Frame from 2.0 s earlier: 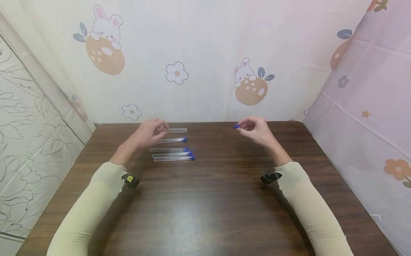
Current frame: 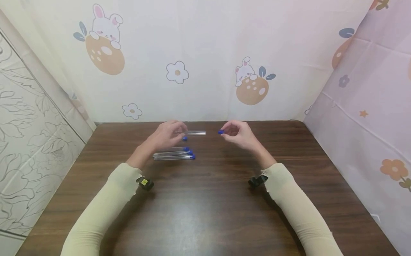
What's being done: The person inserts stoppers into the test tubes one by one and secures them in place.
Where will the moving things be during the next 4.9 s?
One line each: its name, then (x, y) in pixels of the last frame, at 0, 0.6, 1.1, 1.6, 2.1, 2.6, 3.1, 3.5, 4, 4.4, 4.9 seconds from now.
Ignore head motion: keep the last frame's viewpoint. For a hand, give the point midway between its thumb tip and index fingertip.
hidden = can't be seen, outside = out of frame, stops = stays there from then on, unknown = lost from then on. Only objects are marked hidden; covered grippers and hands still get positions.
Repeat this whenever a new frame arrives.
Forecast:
blue stopper: (221, 132) (215, 133) (214, 133) stops
left hand: (191, 133) (196, 134) (197, 134) (198, 135) (197, 134) (197, 135) (198, 136) stops
right hand: (228, 133) (223, 134) (221, 135) stops

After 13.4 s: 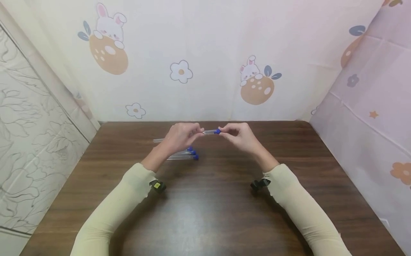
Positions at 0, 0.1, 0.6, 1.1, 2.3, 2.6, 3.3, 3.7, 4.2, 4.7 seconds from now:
clear test tube: (200, 133) (200, 133) (201, 134) (200, 133) (199, 132) (198, 132) (187, 128) (183, 127) (176, 125) (175, 127)
blue stopper: (218, 132) (217, 132) (217, 133) (217, 133) (215, 131) (215, 130) (203, 126) (199, 126) (193, 123) (191, 124)
left hand: (208, 135) (208, 135) (209, 136) (208, 136) (207, 134) (206, 133) (193, 128) (188, 128) (183, 124) (182, 126)
right hand: (225, 135) (225, 135) (226, 137) (224, 136) (224, 133) (223, 132) (232, 128) (237, 128) stops

